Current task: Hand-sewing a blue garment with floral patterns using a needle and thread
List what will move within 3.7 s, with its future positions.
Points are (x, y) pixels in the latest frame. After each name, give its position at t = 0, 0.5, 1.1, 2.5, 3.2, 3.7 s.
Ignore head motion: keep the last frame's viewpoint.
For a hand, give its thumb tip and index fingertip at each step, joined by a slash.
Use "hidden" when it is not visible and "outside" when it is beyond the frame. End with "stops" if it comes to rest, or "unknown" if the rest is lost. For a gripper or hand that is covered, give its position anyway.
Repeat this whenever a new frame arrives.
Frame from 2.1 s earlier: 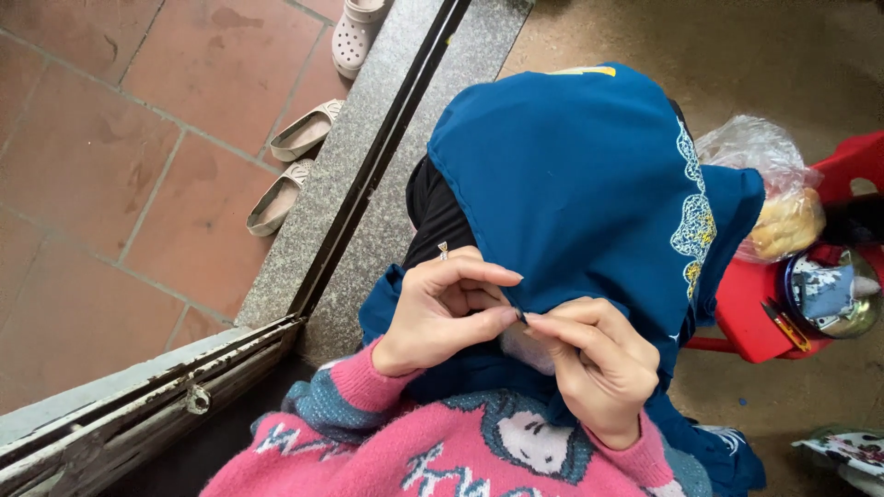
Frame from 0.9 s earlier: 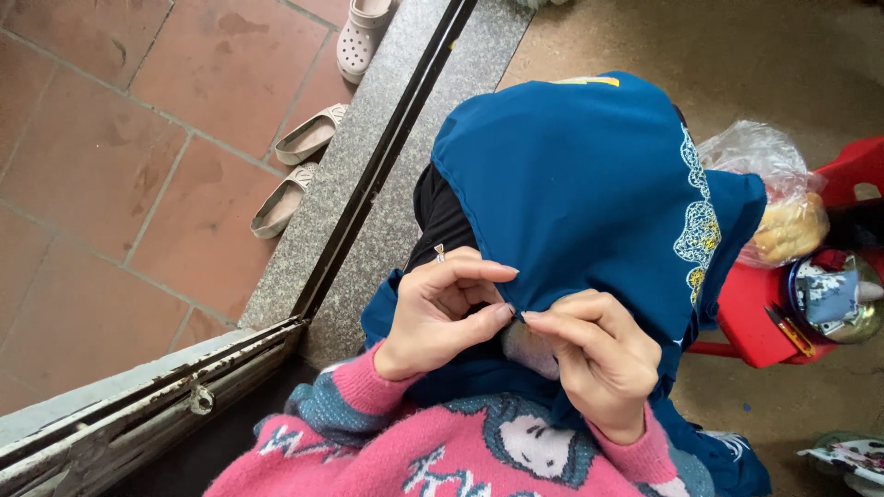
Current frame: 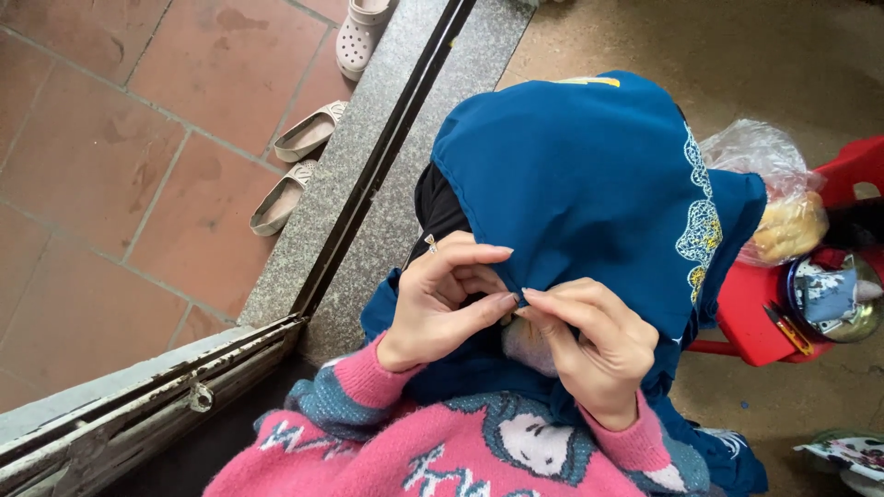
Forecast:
sewing needle with thread: (521, 294) (512, 292) (512, 295) (506, 270) (513, 278) (509, 279)
left hand: (508, 305)/(504, 255) (497, 291)/(498, 260) (500, 296)/(501, 252) (495, 268)/(490, 229) (499, 275)/(494, 227) (499, 275)/(493, 230)
right hand: (525, 309)/(532, 295) (524, 309)/(521, 294) (524, 310)/(522, 299) (526, 278)/(515, 279) (542, 280)/(524, 284) (530, 287)/(517, 288)

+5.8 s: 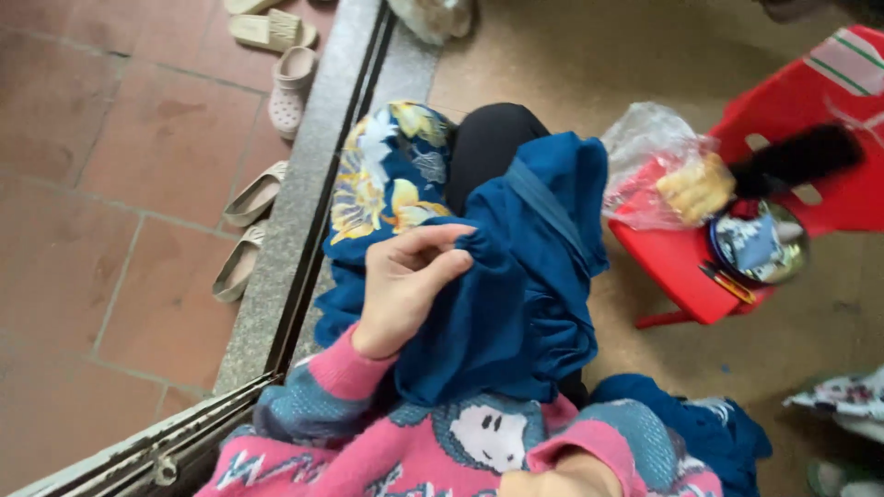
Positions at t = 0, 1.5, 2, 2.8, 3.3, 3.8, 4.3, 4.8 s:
blue floral garment: (490, 262) (479, 249) (480, 250) (470, 238) (497, 242) (501, 236) (498, 248) (494, 252)
left hand: (476, 257)/(468, 227) (442, 273)/(431, 294) (411, 250)/(420, 291) (496, 273)/(515, 301) (306, 121)/(333, 128) outside (391, 180)/(384, 154) (509, 315)/(521, 290)

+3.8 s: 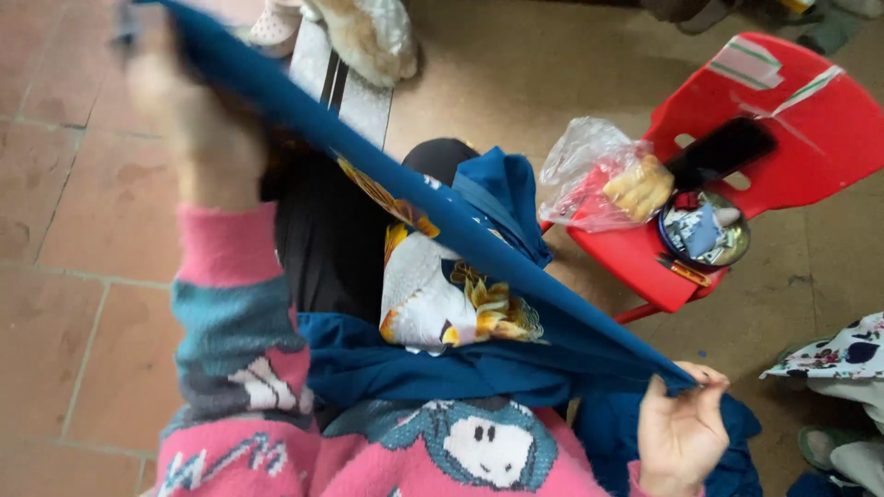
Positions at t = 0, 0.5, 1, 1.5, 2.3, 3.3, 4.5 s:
left hand: (146, 32)/(188, 35) (339, 211)/(329, 187) (469, 323)/(477, 297) (467, 354)/(465, 323) (464, 354)/(461, 324) stops
right hand: (720, 383)/(724, 382) (659, 385)/(657, 376) (579, 389)/(576, 385) (493, 358)/(496, 347) (485, 368)/(485, 351) (482, 368)/(479, 352) (476, 372)/(479, 352)

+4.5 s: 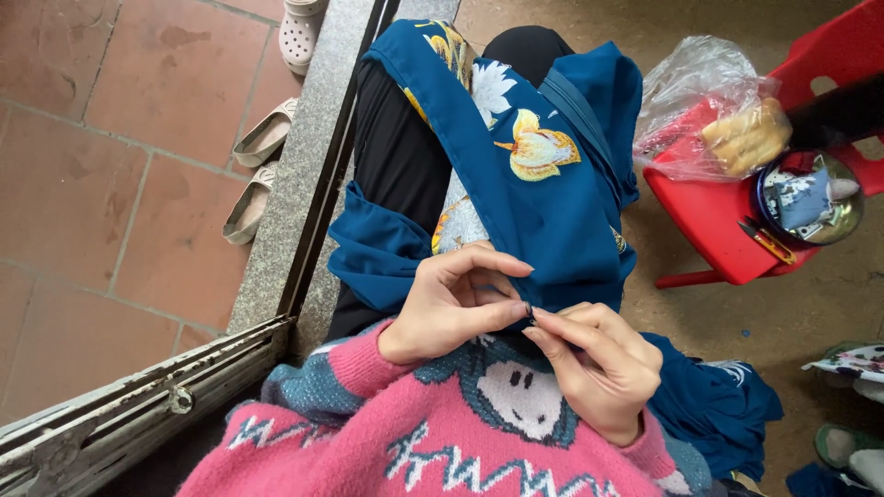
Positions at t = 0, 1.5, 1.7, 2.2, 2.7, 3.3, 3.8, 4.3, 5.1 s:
blue floral garment: (522, 196) (520, 192) (519, 193) (515, 192) (514, 191) (513, 190) (512, 189) (506, 189) (499, 186)
sewing needle with thread: (532, 311) (523, 306) (521, 308) (525, 296) (515, 291) (510, 297) (512, 299) (499, 279) (499, 287)
left hand: (518, 313)/(524, 272) (510, 306)/(517, 266) (509, 308)/(513, 271) (510, 303)/(510, 256) (500, 290)/(504, 258) (498, 297)/(501, 256) (496, 301)/(504, 256) (484, 279)/(488, 252) (486, 288)/(487, 243)
right hand: (530, 332)/(540, 312) (527, 321)/(535, 309) (522, 323)/(533, 310) (522, 309)/(534, 296) (521, 309)/(525, 296) (514, 311)/(521, 299) (514, 302)/(522, 297) (514, 296)/(508, 283) (511, 297)/(509, 289)

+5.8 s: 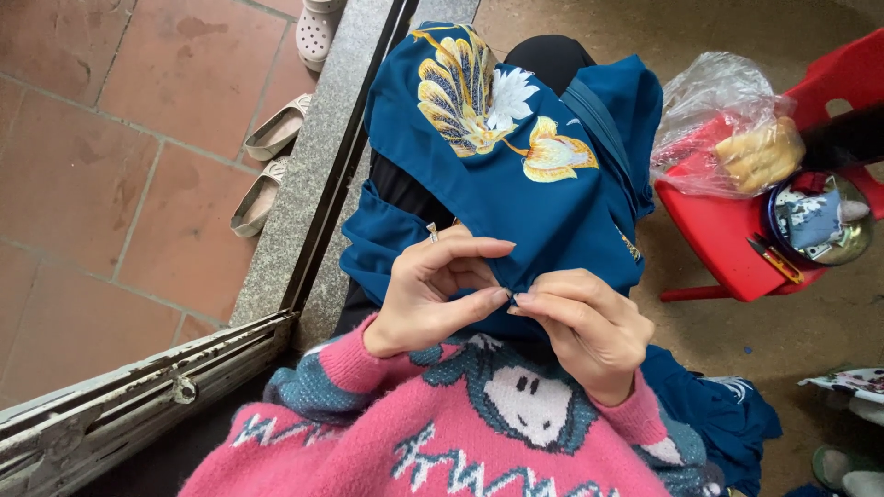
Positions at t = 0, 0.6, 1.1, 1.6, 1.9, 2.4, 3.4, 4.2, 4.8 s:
blue floral garment: (522, 193) (518, 197) (515, 197) (516, 196) (516, 195) (518, 194) (512, 194) (520, 216) (512, 199)
sewing needle with thread: (512, 297) (504, 277) (502, 278) (502, 281) (504, 285) (506, 286) hidden hidden (544, 236)
left hand: (504, 293)/(506, 242) (497, 280)/(494, 240) (492, 276)/(492, 233) (491, 278)/(490, 235) (490, 281)/(490, 236) (494, 284)/(492, 242) (499, 265)/(503, 229) (506, 293)/(515, 278) (478, 253)/(482, 229)
right hand: (516, 285)/(522, 299) (523, 272)/(510, 271) (522, 277)/(510, 275) (515, 276)/(512, 279) (522, 279)/(516, 286) (507, 288)/(513, 289) (511, 243)/(520, 253) (723, 193)/(709, 214) (553, 242)/(551, 232)

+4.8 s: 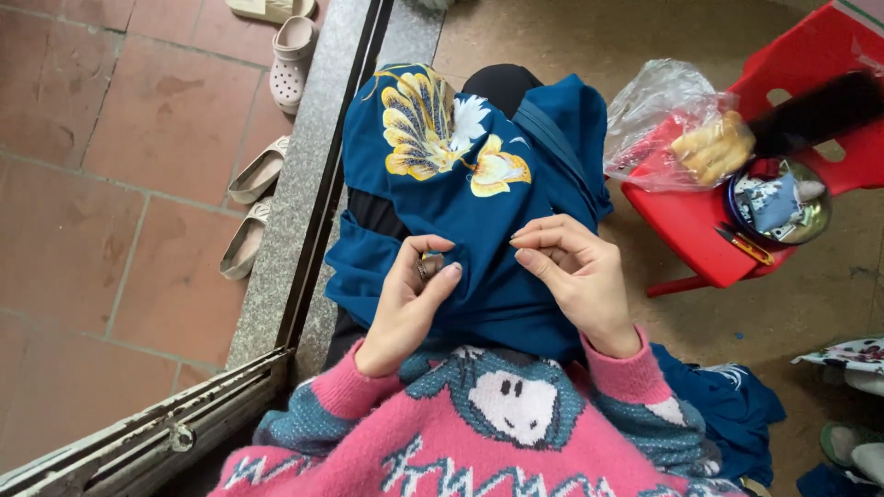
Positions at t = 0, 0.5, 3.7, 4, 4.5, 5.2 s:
blue floral garment: (477, 214) (474, 212) (481, 227) (470, 217) (502, 235) (495, 233)
sewing needle with thread: (510, 244) (464, 248) hidden hidden hidden (704, 354)
left hand: (451, 268)/(452, 245) (442, 267)/(431, 228) (481, 275)/(500, 256) (515, 303)/(528, 294) (371, 117)/(372, 131) (333, 52)/(325, 40)
right hand: (518, 249)/(515, 240) (470, 261)/(472, 248) (780, 247)/(764, 285) (543, 346)/(555, 347) (679, 387)/(674, 391) (693, 362)/(695, 358)

